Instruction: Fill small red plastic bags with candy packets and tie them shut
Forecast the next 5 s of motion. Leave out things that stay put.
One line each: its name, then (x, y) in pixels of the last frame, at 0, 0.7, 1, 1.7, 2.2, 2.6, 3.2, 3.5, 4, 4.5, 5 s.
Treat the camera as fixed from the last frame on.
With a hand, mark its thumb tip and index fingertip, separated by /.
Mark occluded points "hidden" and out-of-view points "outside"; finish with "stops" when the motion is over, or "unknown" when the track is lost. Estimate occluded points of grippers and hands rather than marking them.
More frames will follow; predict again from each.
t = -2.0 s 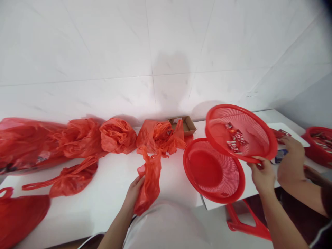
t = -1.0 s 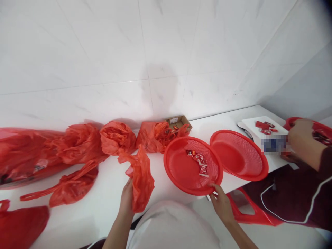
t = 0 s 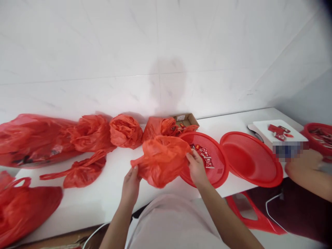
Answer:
small red plastic bag: (162, 160) (164, 175) (164, 174) (154, 174) (160, 172) (151, 175) (156, 172) (154, 170) (150, 175) (146, 176) (146, 179)
bunch of candy packets: (195, 147) (195, 147) (195, 147) (195, 147) (193, 146) (193, 151) (190, 156) (191, 146) (158, 156) (148, 167) (143, 174)
left hand: (140, 166)/(145, 166) (152, 165)/(154, 169) (163, 174)/(157, 164) (134, 173)/(130, 170) (137, 169)/(141, 168) (131, 174)/(135, 173) (136, 171)/(140, 170) (136, 171)/(140, 170) (136, 171)/(141, 169) (129, 174)/(133, 173) (131, 175)/(132, 173)
right hand: (185, 153)/(182, 152) (176, 150)/(174, 148) (169, 155)/(168, 153) (183, 162)/(180, 153) (191, 149)/(191, 145) (193, 151)/(191, 149) (190, 158)/(188, 156) (187, 148)/(187, 148) (157, 163)/(157, 163) (151, 174)/(148, 169) (190, 157)/(193, 148)

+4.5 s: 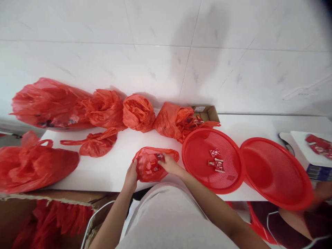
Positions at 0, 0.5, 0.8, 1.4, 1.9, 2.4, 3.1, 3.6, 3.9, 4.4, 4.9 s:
small red plastic bag: (154, 164) (153, 166) (154, 166) (154, 165) (151, 165) (151, 166) (146, 166) (144, 164) (143, 166) (150, 183) (156, 179)
bunch of candy packets: (158, 160) (154, 167) (154, 167) (154, 167) (154, 167) (154, 167) hidden hidden hidden hidden hidden
red and white candy packets: (218, 165) (213, 165) (210, 165) (155, 166) (145, 170) (145, 170) (145, 170) hidden hidden hidden hidden
red white-dotted candy packet: (215, 152) (215, 152) (215, 152) (215, 152) (215, 152) (205, 149) (153, 165) hidden hidden hidden hidden
left hand: (137, 159)/(141, 157) (139, 159)/(140, 157) (140, 159)/(141, 157) (139, 157)/(142, 155) (134, 160)/(137, 159) (135, 161)/(136, 161) (130, 172)/(128, 173) (106, 165)/(109, 166) (112, 166)/(115, 164) (156, 180)/(160, 177) (158, 181)/(162, 183)
right hand: (158, 163)/(156, 158) (202, 154)/(207, 146) (208, 163)/(208, 159) (157, 161)/(159, 158) (193, 145)/(192, 142) (201, 148)/(199, 148) (165, 159)/(164, 156) (176, 143)/(176, 143) (177, 146)/(177, 147) (151, 184)/(143, 183) (161, 176)/(154, 171)

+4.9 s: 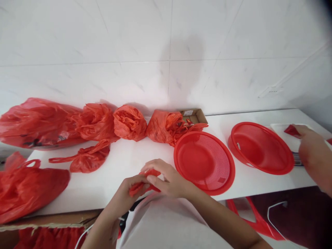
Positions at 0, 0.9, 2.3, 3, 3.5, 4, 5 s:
red plastic basket: (261, 148) (261, 148) (261, 148) (261, 148) (261, 148) (261, 148) (248, 138)
small red plastic bag: (146, 183) (132, 187) (127, 181) (87, 167) (92, 162) (92, 157) (79, 165)
left hand: (149, 185)/(153, 186) (115, 185)/(121, 185) (115, 181)/(124, 177) (74, 171)/(81, 159) (85, 158)/(89, 156) (86, 151)/(91, 152) (166, 170)/(165, 165)
right hand: (150, 178)/(142, 175) (169, 163)/(168, 170) (171, 168)/(169, 168) (163, 168)/(162, 169) (161, 167)/(161, 168) (164, 165)/(163, 167) unknown

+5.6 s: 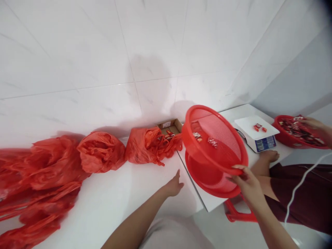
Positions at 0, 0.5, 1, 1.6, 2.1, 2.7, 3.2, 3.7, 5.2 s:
red plastic basket: (212, 177) (239, 162) stops
red plastic basket: (215, 140) (174, 187) (182, 184) (191, 173) stops
small red plastic bag: hidden hidden (173, 142) (171, 130) (145, 186) (143, 200) (144, 202) (141, 201) (126, 208)
red and white candy packet: (201, 165) (166, 203) (174, 193) (174, 193) (174, 193) (174, 193) (174, 193) hidden (136, 208)
small orange and white candy packets: hidden (166, 187) (175, 176) stops
plain red candy packet: (196, 127) (160, 175) (169, 167) stops
red white-dotted candy packet: (213, 142) (182, 172) (192, 160) stops
left hand: (186, 184)/(178, 170) (143, 190)/(144, 186) (157, 197)/(158, 194) (168, 185)/(161, 176) (145, 180)/(148, 176) (132, 197)/(133, 191) (118, 220)/(128, 204) (117, 219)/(117, 195) (102, 224)/(102, 206)
right hand: (231, 174)/(233, 167) (204, 210)/(198, 203) (198, 162)/(195, 158) (175, 119)/(172, 113) (135, 192)/(127, 191) (147, 188)/(146, 182) (171, 171)/(170, 165) unknown

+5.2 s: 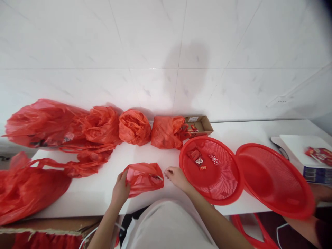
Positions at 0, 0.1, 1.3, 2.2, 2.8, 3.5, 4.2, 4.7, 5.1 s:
small red plastic bag: (144, 178) (145, 178) (153, 179) (157, 184) (155, 180) (154, 178) (154, 182) stops
small orange and white candy packets: (201, 164) (201, 164) (201, 164) (188, 154) (151, 179) stops
plain red candy packet: (195, 154) (195, 154) (195, 154) hidden hidden hidden (194, 172) hidden hidden
red white-dotted candy packet: (214, 159) (214, 159) (214, 159) (214, 159) (214, 159) (214, 159) (214, 159) (214, 159) (199, 160)
left hand: (126, 181)/(128, 168) (129, 182)/(130, 169) (135, 190)/(140, 167) (141, 182)/(134, 176) (145, 174)/(144, 173) (141, 178)/(140, 182) (142, 178)/(143, 179) (143, 178)/(139, 183) (142, 177)/(141, 179)
right hand: (167, 170)/(165, 175) (166, 172)/(164, 174) (159, 177)/(154, 174) (187, 155)/(185, 154) (189, 162)/(189, 156) (173, 164)/(171, 158) (192, 170)/(191, 171) (195, 157)/(196, 152) (196, 159)/(195, 157)

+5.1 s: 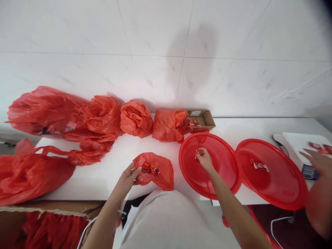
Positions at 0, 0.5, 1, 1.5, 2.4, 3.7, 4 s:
small red plastic bag: (154, 171) (148, 173) (147, 181) (147, 179) (143, 181) (158, 183) (152, 185)
red white-dotted candy packet: (199, 154) (144, 172) hidden hidden hidden hidden hidden
left hand: (143, 167)/(141, 169) (132, 168)/(131, 173) (124, 179)/(117, 186) (120, 173)/(116, 181) (122, 180)/(122, 175) unknown

